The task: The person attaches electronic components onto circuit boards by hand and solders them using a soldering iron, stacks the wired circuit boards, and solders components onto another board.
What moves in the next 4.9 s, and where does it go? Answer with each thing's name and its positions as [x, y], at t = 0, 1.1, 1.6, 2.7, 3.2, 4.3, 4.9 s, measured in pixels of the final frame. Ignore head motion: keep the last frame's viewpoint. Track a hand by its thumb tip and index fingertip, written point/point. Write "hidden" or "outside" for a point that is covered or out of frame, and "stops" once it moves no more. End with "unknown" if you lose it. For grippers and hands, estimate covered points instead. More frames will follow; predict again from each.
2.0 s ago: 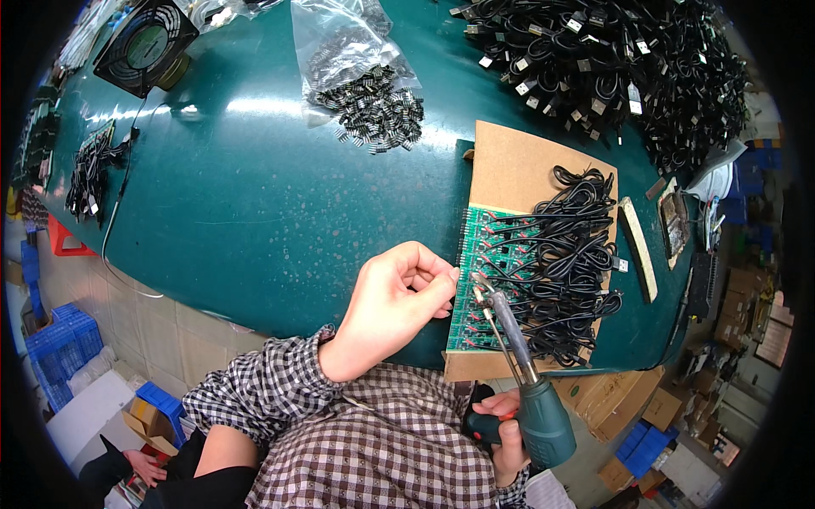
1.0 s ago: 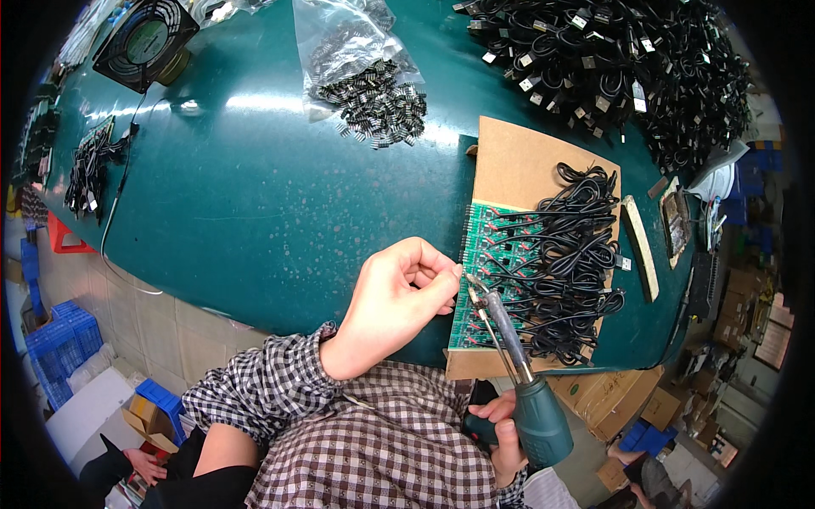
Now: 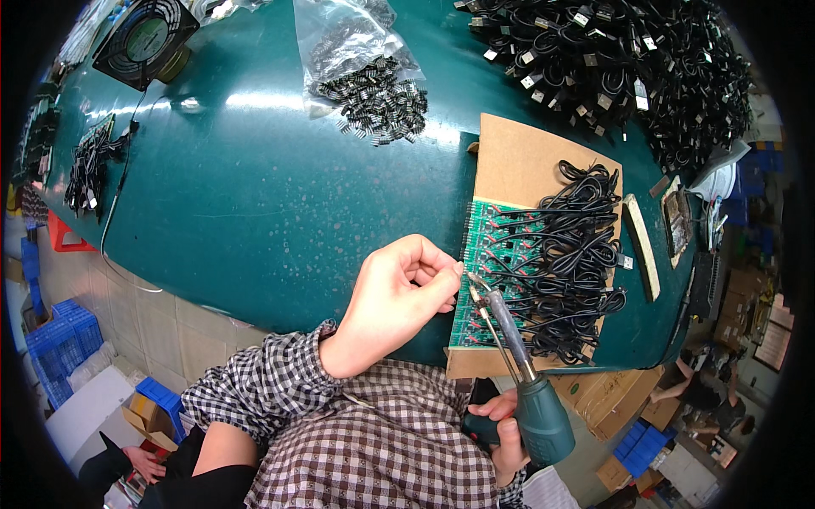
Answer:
green soldering gun: [535, 392] [571, 375] [575, 373] [562, 359] [564, 396] [537, 401] [535, 398]
small black pin header: hidden hidden [360, 131] [486, 362] [458, 277] stops
left hand: [459, 268]/[449, 270] [395, 207]/[391, 185] [362, 146]/[356, 141] [465, 366]/[470, 356] [453, 281]/[449, 282] stops
right hand: [504, 420]/[496, 410] [551, 404]/[542, 363] [550, 404]/[537, 359] [485, 371]/[516, 358] [516, 419]/[522, 391] [510, 426]/[503, 408] [507, 424]/[499, 411]

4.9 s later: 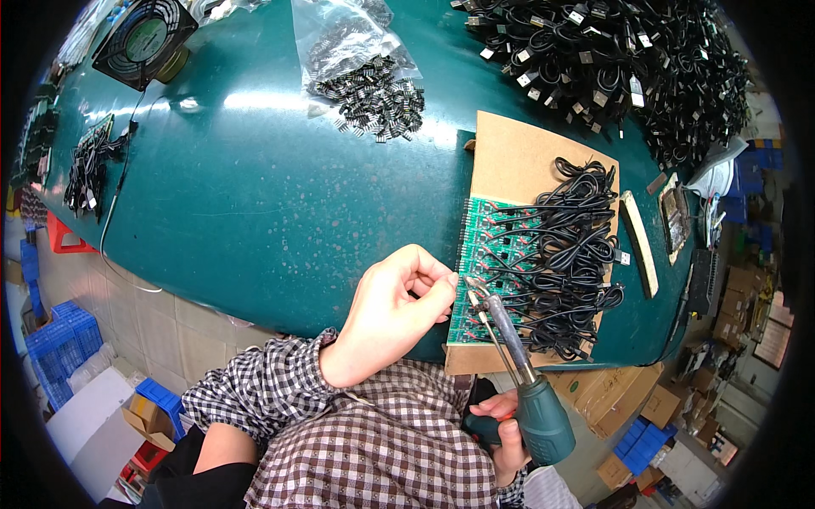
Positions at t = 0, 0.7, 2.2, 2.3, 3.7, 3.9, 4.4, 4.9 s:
green soldering gun: [535, 394] [532, 397] [531, 401] [530, 403] [537, 398] [539, 396] [580, 371] [589, 364]
right hand: [507, 420]/[499, 408] [504, 423]/[495, 417] [505, 427]/[495, 418] [505, 428]/[494, 420] [509, 424]/[499, 417] [512, 423]/[502, 412] [568, 400]/[552, 363] [573, 398]/[553, 356]

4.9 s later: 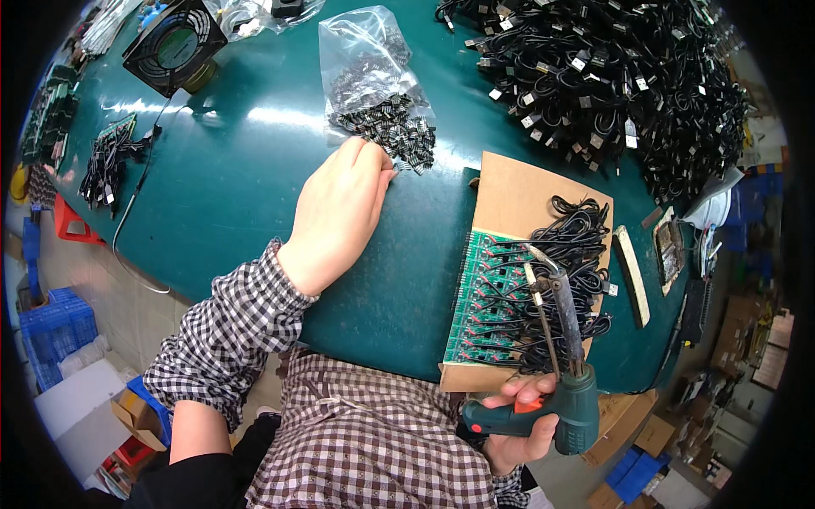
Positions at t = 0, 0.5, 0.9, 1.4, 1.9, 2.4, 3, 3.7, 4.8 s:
green soldering gun: [573, 387] [570, 389] [567, 390] [567, 390] [566, 381] [551, 377] [557, 401] [533, 421] [521, 423]
small black pin header: hidden hidden hidden [385, 202] [464, 333] [481, 383] [449, 320] stops
left hand: [385, 174]/[380, 169] [381, 188]/[378, 177] [387, 193]/[379, 187] [381, 202]/[374, 193] [447, 329]/[451, 324] [460, 385]/[468, 376] [439, 320]/[436, 324] [448, 316]/[443, 321] [449, 316]/[442, 320]
right hand: [557, 418]/[540, 379] [552, 421]/[534, 383] [551, 422]/[534, 383] [549, 421]/[533, 382] [508, 407]/[533, 367] [477, 387]/[504, 378] [501, 418]/[515, 397] [508, 443]/[504, 416] [496, 447]/[485, 436]

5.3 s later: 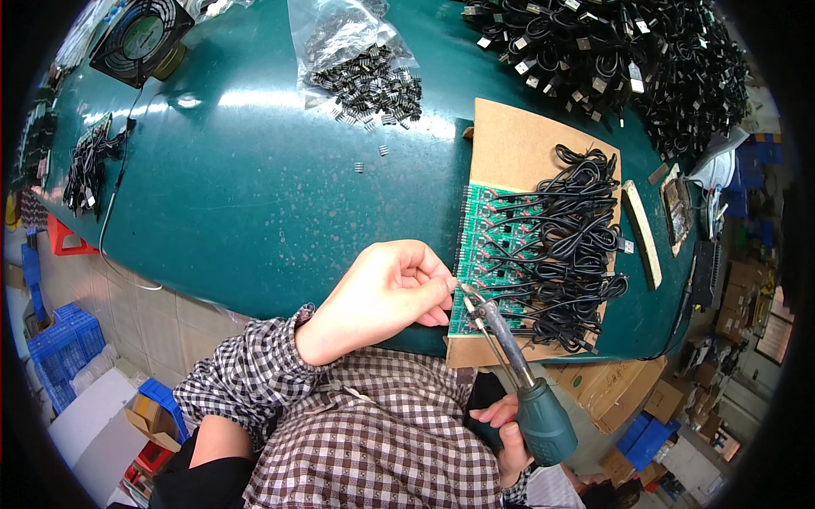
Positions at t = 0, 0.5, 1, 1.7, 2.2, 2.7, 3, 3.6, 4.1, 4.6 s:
green soldering gun: [535, 397] [533, 401] [538, 396] [534, 402] [542, 405] [566, 393] [573, 373] [575, 356] [566, 356] [578, 374]
small black pin header: [359, 167] [359, 167] [359, 167] [359, 167] [359, 167] [359, 167] [359, 167] [475, 335] [486, 370] [452, 307]
right hand: [509, 425]/[496, 420] [507, 427]/[494, 420] [512, 423]/[502, 411] [510, 428]/[496, 424] [518, 431]/[502, 420] [545, 425]/[534, 392] [552, 407]/[542, 368] [518, 387]/[536, 347] [488, 370]/[518, 357] [504, 386]/[530, 368]

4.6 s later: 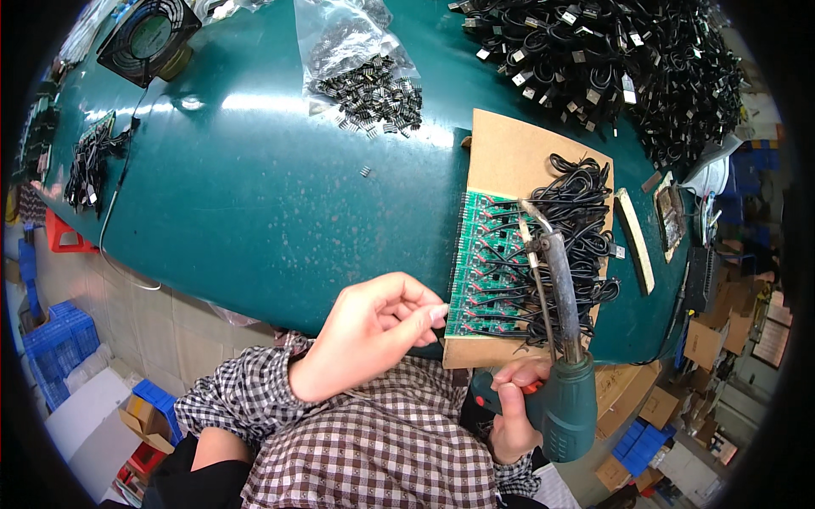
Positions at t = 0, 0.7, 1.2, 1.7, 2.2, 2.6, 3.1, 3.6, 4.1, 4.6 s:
green soldering gun: [570, 374] [541, 404] [529, 406] [526, 407] [523, 413] [529, 406] [526, 410] [532, 414] [560, 390] [563, 365]
right hand: [499, 387]/[523, 368] [518, 428]/[512, 399] [505, 433]/[494, 420] [502, 434]/[488, 428] [502, 441]/[488, 432] [508, 437]/[495, 419] [503, 439]/[492, 428] [509, 442]/[495, 427] [541, 423]/[531, 387] [545, 404]/[529, 361]

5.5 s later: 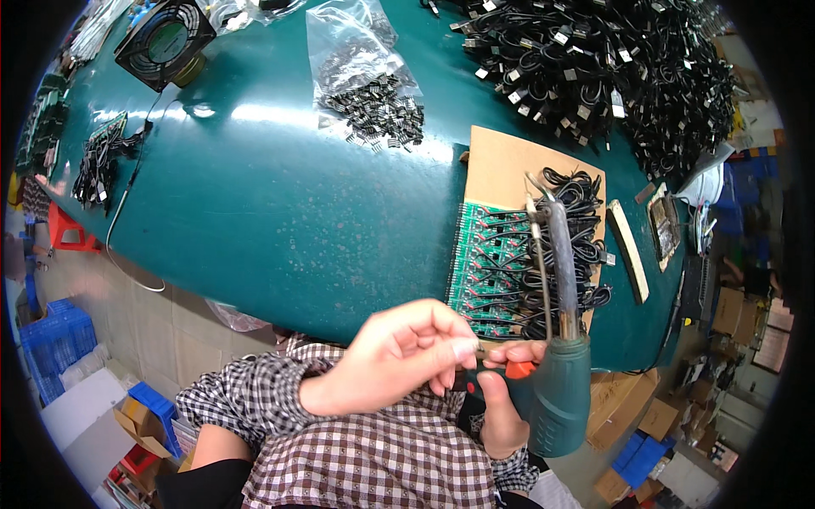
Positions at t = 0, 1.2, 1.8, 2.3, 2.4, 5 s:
green soldering gun: [565, 354] [560, 382] [541, 415] [530, 420] [529, 420] [519, 422]
small black pin header: [478, 347] [444, 320] [445, 319] [445, 319] [445, 318] hidden
left hand: [462, 340]/[464, 337] [435, 326]/[430, 326] [440, 322]/[434, 324] stops
right hand: [478, 375]/[519, 351] [493, 391]/[511, 371] [516, 442]/[515, 402] [510, 444]/[503, 416] [510, 443]/[501, 416] [499, 447]/[489, 431]

